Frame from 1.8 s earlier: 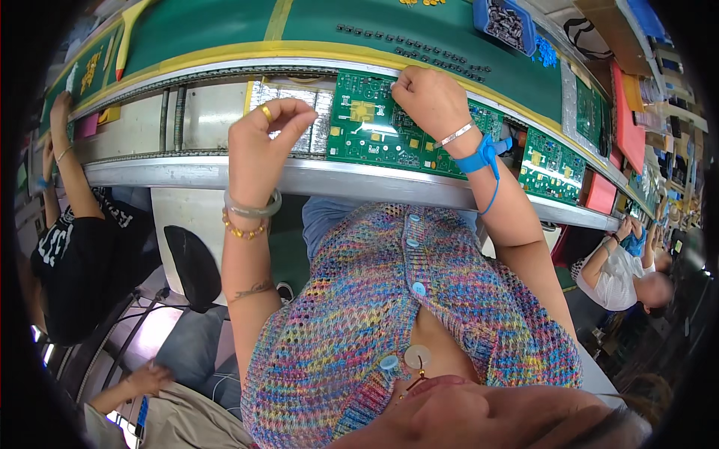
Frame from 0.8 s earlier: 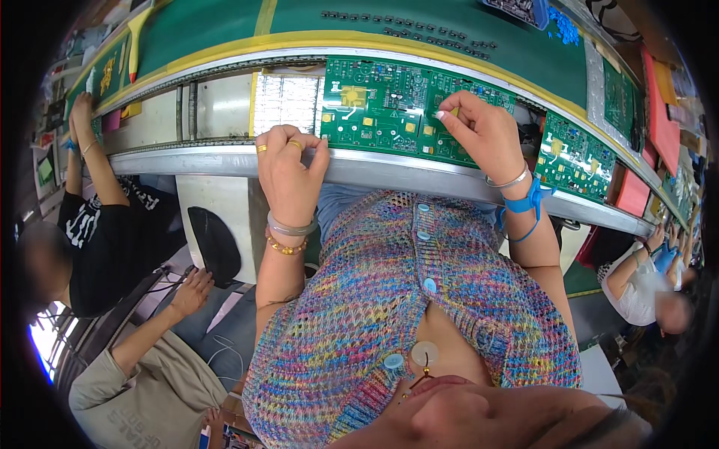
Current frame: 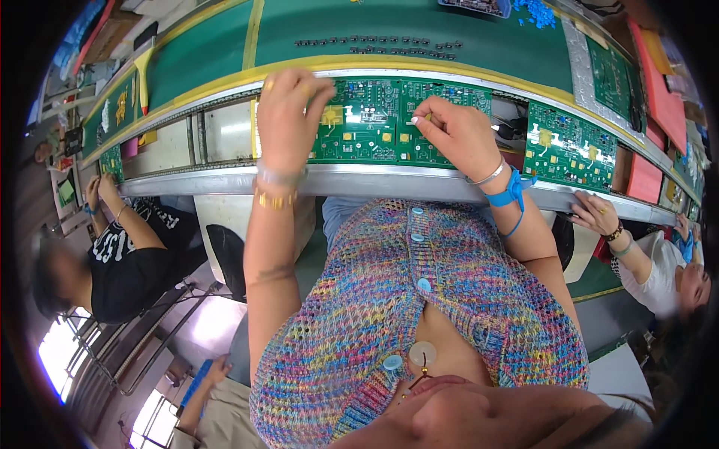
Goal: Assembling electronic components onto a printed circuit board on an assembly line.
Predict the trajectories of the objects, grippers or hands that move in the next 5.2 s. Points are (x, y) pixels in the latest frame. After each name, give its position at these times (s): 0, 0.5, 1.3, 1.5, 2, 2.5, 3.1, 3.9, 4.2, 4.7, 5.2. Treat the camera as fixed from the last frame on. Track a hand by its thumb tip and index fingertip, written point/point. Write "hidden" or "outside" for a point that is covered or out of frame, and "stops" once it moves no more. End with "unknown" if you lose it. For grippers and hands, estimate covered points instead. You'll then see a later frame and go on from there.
bunch of small black cylindrical capacitors: hidden hidden hidden hidden hidden hidden hidden hidden outside (452, 42) (410, 141)
left hand: (327, 94)/(324, 86) (346, 56)/(346, 49) (354, 101)/(353, 95) (355, 100)/(353, 95) (346, 118)/(357, 94) (345, 119)/(357, 93) (377, 106)/(390, 91) outside outside (445, 29)/(451, 33) (405, 138)/(418, 132)
right hand: (419, 122)/(423, 118) (458, 59)/(458, 52) (455, 60)/(458, 54) (456, 59)/(460, 54) (465, 103)/(466, 96) (465, 110)/(463, 100) (515, 26)/(516, 20) (487, 11)/(489, 5) (513, 84)/(511, 74) (517, 148)/(513, 139) (498, 166)/(498, 156)

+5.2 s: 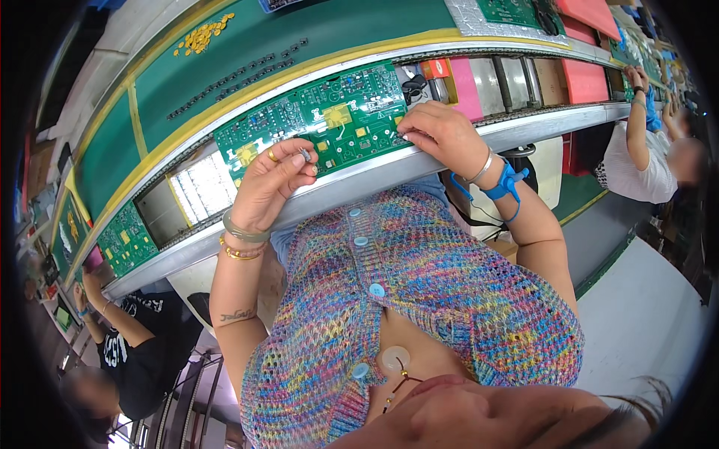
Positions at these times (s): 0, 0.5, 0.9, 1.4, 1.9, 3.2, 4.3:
bunch of small black cylindrical capacitors: (306, 156) (312, 164) (301, 170) (304, 167) (311, 168) (298, 174) (303, 169)
left hand: (298, 157)/(310, 144) (303, 167)/(311, 150) (301, 175)/(299, 163) (304, 173)/(298, 166) (310, 172)/(308, 162) (289, 182)/(288, 168) (296, 172)/(287, 172)
right hand: (411, 137)/(406, 128) (375, 60)/(369, 50) outside outside (349, 62)/(345, 47) (413, 138)/(403, 129) (378, 176)/(376, 172)

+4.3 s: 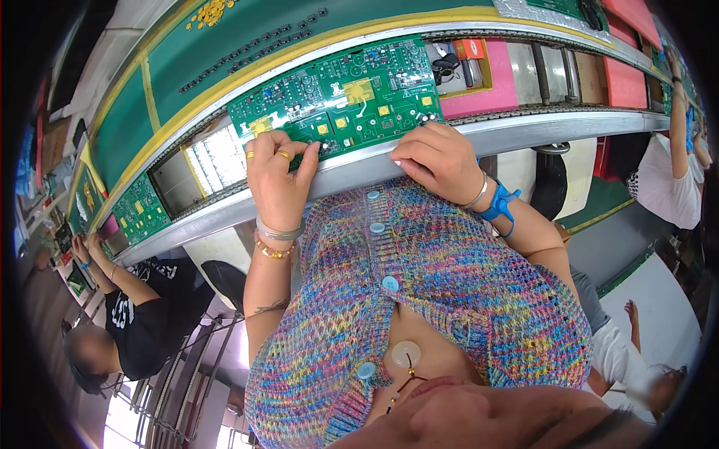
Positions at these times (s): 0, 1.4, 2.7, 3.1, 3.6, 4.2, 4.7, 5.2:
green printed circuit board panel: (331, 101) (379, 84) (564, 77) stops
green printed circuit board panel: (139, 210) (139, 210) (152, 213) (185, 175) (282, 130) stops
left hand: (316, 149)/(305, 148) (224, 448)/outside (147, 201)/(137, 212) (185, 188)/(163, 190) (248, 105)/(236, 92) (247, 70)/(245, 62) (248, 70)/(245, 62) (232, 87)/(228, 81)
right hand: (404, 160)/(401, 155) (303, 187)/(294, 160) (344, 99)/(335, 91) (366, 25)/(363, 18) (350, 12)/(352, 5) (356, 79)/(353, 72) (353, 82)/(348, 74) outside

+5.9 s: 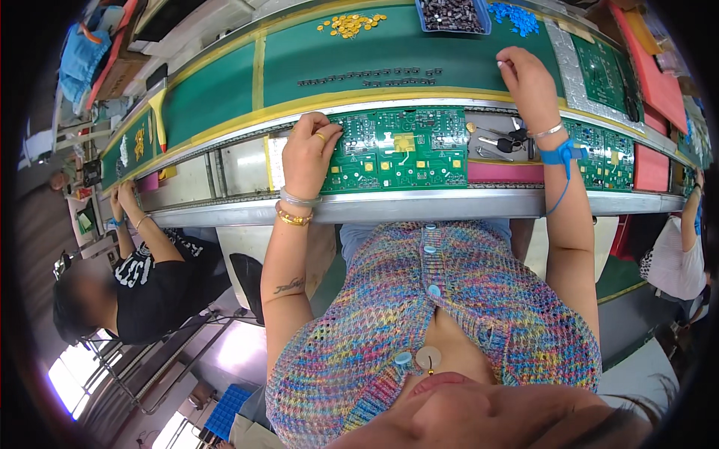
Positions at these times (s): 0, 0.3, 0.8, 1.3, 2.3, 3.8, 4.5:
left hand: (341, 136)/(339, 129) (340, 134)/(338, 128) (337, 78)/(333, 73) (329, 36)/(326, 33) (350, 112)/(344, 109) (380, 191)/(374, 189) (379, 189)/(373, 189)
right hand: (504, 63)/(504, 57) (493, 71)/(492, 66) (473, 85)/(475, 80) (447, 115)/(453, 117) (444, 97)/(457, 99) (469, 93)/(472, 89) (469, 96)/(471, 91)

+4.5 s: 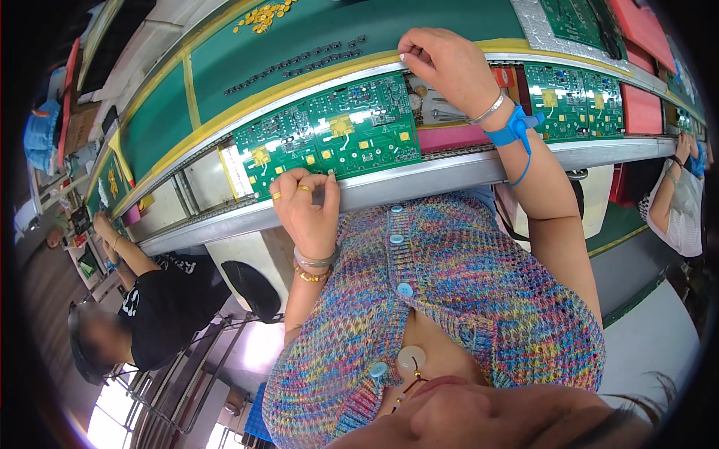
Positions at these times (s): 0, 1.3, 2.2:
green printed circuit board panel: (321, 135) (375, 126) (379, 124)
left hand: (332, 179)/(324, 181) (264, 57)/(256, 49) (254, 41)/(249, 39)
right hand: (408, 58)/(409, 51) (405, 57)/(409, 53) (336, 94)/(348, 92)

